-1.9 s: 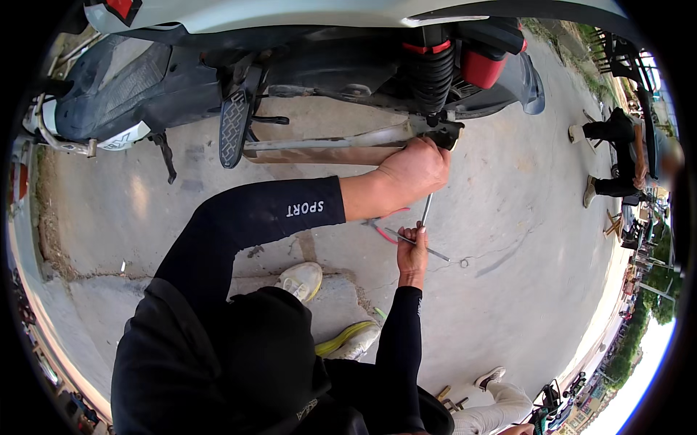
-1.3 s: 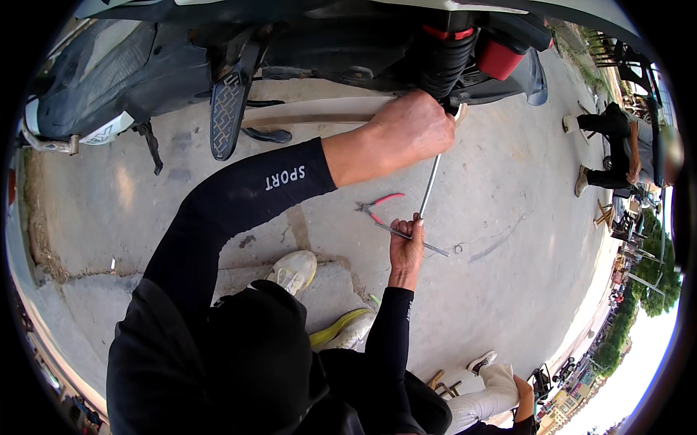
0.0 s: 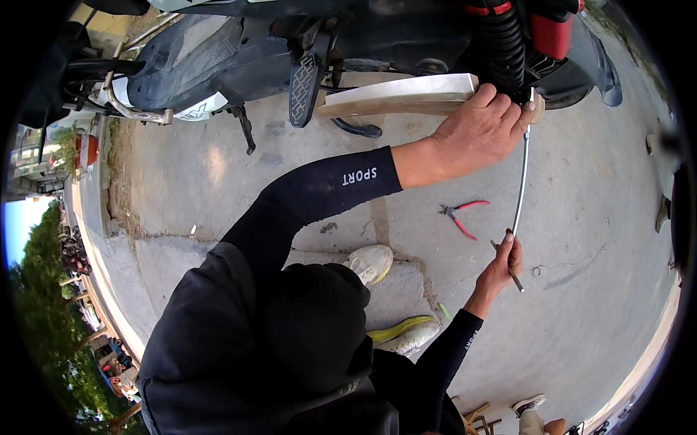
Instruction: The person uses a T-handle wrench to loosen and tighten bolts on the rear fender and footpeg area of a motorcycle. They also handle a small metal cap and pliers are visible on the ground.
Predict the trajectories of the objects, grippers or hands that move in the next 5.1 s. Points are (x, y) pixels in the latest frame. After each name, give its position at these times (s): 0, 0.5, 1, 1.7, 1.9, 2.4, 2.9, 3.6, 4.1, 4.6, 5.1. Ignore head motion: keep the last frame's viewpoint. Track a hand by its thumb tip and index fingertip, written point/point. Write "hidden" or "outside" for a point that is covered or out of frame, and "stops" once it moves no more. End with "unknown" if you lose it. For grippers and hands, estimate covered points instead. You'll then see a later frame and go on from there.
steel T-handle socket wrench: (524, 181) (520, 190) (521, 193) (521, 186) (519, 185) (511, 191) (507, 185) (498, 192) (500, 192) (496, 197) (501, 192)
gold swingarm cover: (430, 96) (438, 78) (434, 101) (435, 88) (432, 89) (429, 72) (460, 85) stops
left hand: (505, 123)/(526, 104) (527, 122)/(541, 109) (523, 131)/(541, 117) (493, 116)/(519, 101) (506, 113)/(524, 98) (479, 104)/(504, 105) (490, 146)/(496, 134) (524, 129)/(521, 132) (520, 126)/(521, 128) stops
right hand: (509, 236)/(507, 232) (508, 237)/(504, 231) (508, 237)/(505, 231) (508, 237)/(504, 231) (507, 235)/(503, 229) (498, 237)/(498, 236) (500, 238)/(484, 231) (468, 256)/(492, 247) (479, 260)/(492, 262) (480, 260)/(480, 255) (482, 256)/(474, 250)

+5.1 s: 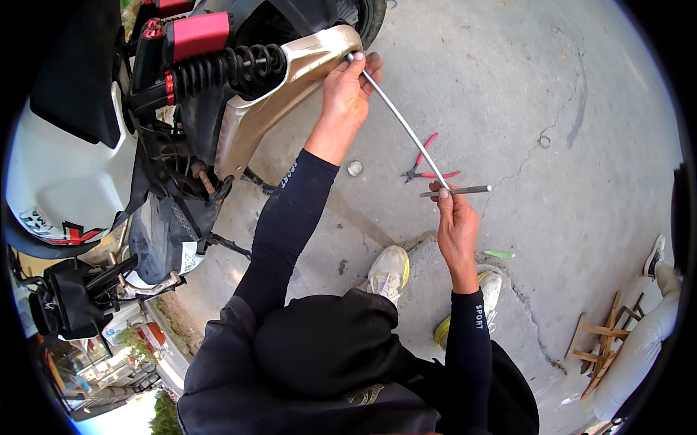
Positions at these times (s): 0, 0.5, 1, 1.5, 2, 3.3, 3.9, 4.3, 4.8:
steel T-handle socket wrench: (403, 123) (396, 129) (401, 120) (402, 125) (394, 126) (423, 106) (436, 85) (450, 92) (440, 85)
gold swingarm cover: (278, 100) (278, 100) (278, 100) (278, 100) (278, 100) (291, 120) (299, 118) (314, 122) (297, 109)
left hand: (359, 55)/(362, 55) (357, 57)/(359, 56) (356, 58)/(359, 55) (356, 56)/(357, 54) (311, 75)/(334, 80) (324, 82)/(313, 88) (329, 71)/(318, 90) (338, 72)/(322, 86) (317, 70)/(316, 93)
right hand: (444, 189)/(439, 189) (441, 189)/(431, 186) (458, 187)/(430, 199) (447, 196)/(457, 192) (412, 176)/(404, 169) (448, 156)/(443, 155) (468, 141)/(468, 143) (474, 138)/(473, 139) (474, 143)/(473, 146)

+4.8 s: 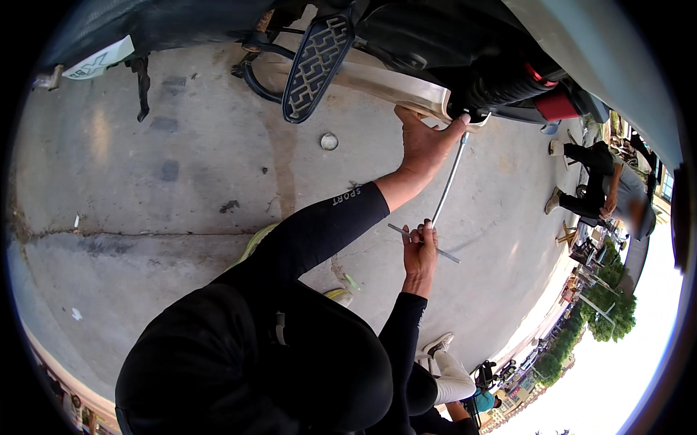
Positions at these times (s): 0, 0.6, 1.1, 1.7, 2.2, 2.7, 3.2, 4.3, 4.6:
steel T-handle socket wrench: (451, 179) (449, 176) (449, 177) (437, 188) (429, 185) (423, 179) (426, 177) (423, 174) (426, 179)
gold swingarm cover: (403, 89) (405, 72) (407, 72) (392, 68) stops
left hand: (466, 121)/(421, 100) (469, 110)/(425, 89) (471, 107)/(426, 86) (458, 140)/(457, 157) (458, 131)/(452, 144) (457, 126)/(449, 135) (457, 120)/(451, 128) (456, 114)/(453, 121) (460, 119)/(457, 124)
right hand: (430, 223)/(426, 222) (428, 224)/(423, 222) (429, 225)/(426, 223) (431, 227)/(424, 220) (407, 237)/(398, 230) (406, 238)/(393, 234) (401, 233)/(383, 226) (408, 236)/(387, 233) (411, 239)/(392, 234)

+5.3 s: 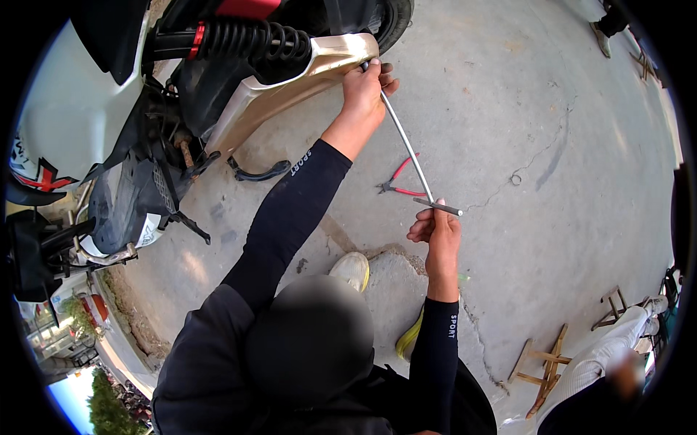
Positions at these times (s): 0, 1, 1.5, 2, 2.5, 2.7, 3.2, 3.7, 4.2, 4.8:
steel T-handle socket wrench: (402, 134) (428, 223) (410, 225) (431, 215) (411, 235) (432, 268) (438, 301) (372, 244) (371, 256) (337, 282)
small metal bolt: hidden hidden (298, 231) (269, 220) (337, 155) (377, 170) (388, 194) (337, 159) (347, 179) (335, 187)
left hand: (377, 59)/(380, 61) (333, 196)/(330, 197) (301, 234)/(299, 230) (265, 224)/(267, 224) (333, 142)/(351, 149) (365, 158)/(385, 169) (377, 180)/(404, 197) (295, 254)/(355, 236) (248, 267)/(329, 264) (238, 257)/(321, 269)
right hand: (446, 200)/(419, 213) (458, 258)/(455, 261) (443, 236)/(445, 233) (467, 211)/(471, 211) (473, 307)/(469, 304) (461, 352)/(458, 346) (453, 367)/(455, 359) (395, 303)/(385, 298) (385, 312)/(378, 307) (330, 340)/(324, 333)

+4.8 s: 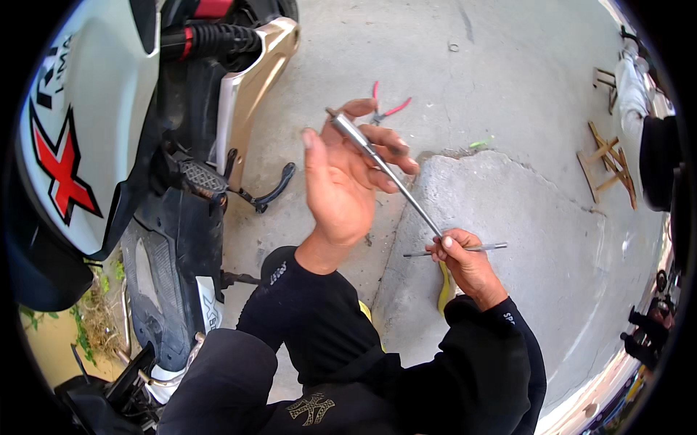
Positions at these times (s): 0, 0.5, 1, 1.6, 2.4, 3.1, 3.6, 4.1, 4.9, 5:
steel T-handle socket wrench: (396, 183) (339, 226) (433, 202) (425, 202) (402, 216) (388, 239) (398, 259) (369, 228) (323, 213) (327, 204)
small metal bolt: (330, 111) (214, 180) hidden hidden hidden hidden hidden hidden (271, 199) (275, 187)
left hand: (295, 128)/(364, 99) (243, 204)/(295, 161) unknown
right hand: (437, 237)/(428, 240) (374, 237)/(366, 238) (473, 244)/(467, 239) (470, 255)/(468, 249) (433, 266)/(425, 256) unknown

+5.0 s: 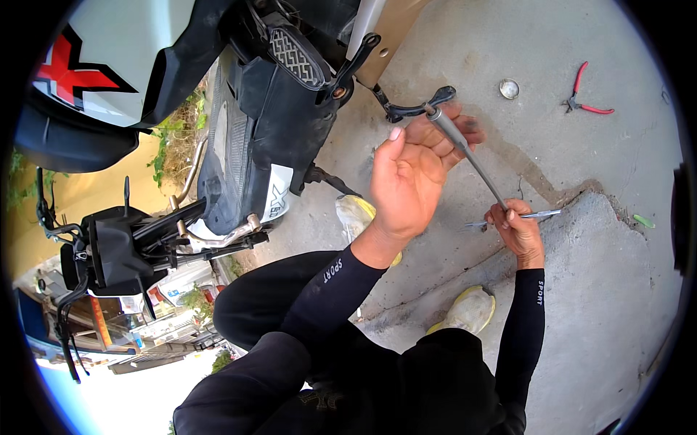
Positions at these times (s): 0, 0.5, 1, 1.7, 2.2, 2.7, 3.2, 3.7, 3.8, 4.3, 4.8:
steel T-handle socket wrench: (476, 165) (457, 140) (441, 141) (431, 142) (418, 144) (410, 126) (417, 118) (434, 118) (440, 118) (443, 119) (438, 116)
gold swingarm cover: (390, 22) (366, 35) (345, 26) outside outside outside outside outside stops
small metal bolt: (428, 108) (387, 78) (364, 83) (345, 71) (331, 72) (330, 59) (353, 63) hidden hidden hidden hidden
left hand: (397, 123)/(450, 104) (332, 73)/(381, 58) (342, 67)/(358, 47) (328, 64)/(363, 48) (326, 62)/(358, 47) (332, 66)/(358, 50) (335, 68)/(370, 60) (338, 67)/(375, 56) (340, 67)/(377, 55) (341, 67)/(372, 51) (342, 67)/(368, 50)
right hand: (510, 216)/(499, 207) (507, 196)/(498, 190) (498, 197)/(490, 191) (494, 197)/(489, 190) (487, 196)/(483, 190) (476, 178)/(468, 175) (471, 176)/(463, 172) (484, 190)/(484, 185) (484, 193)/(485, 187) (481, 191)/(484, 175) (478, 190)/(479, 183)

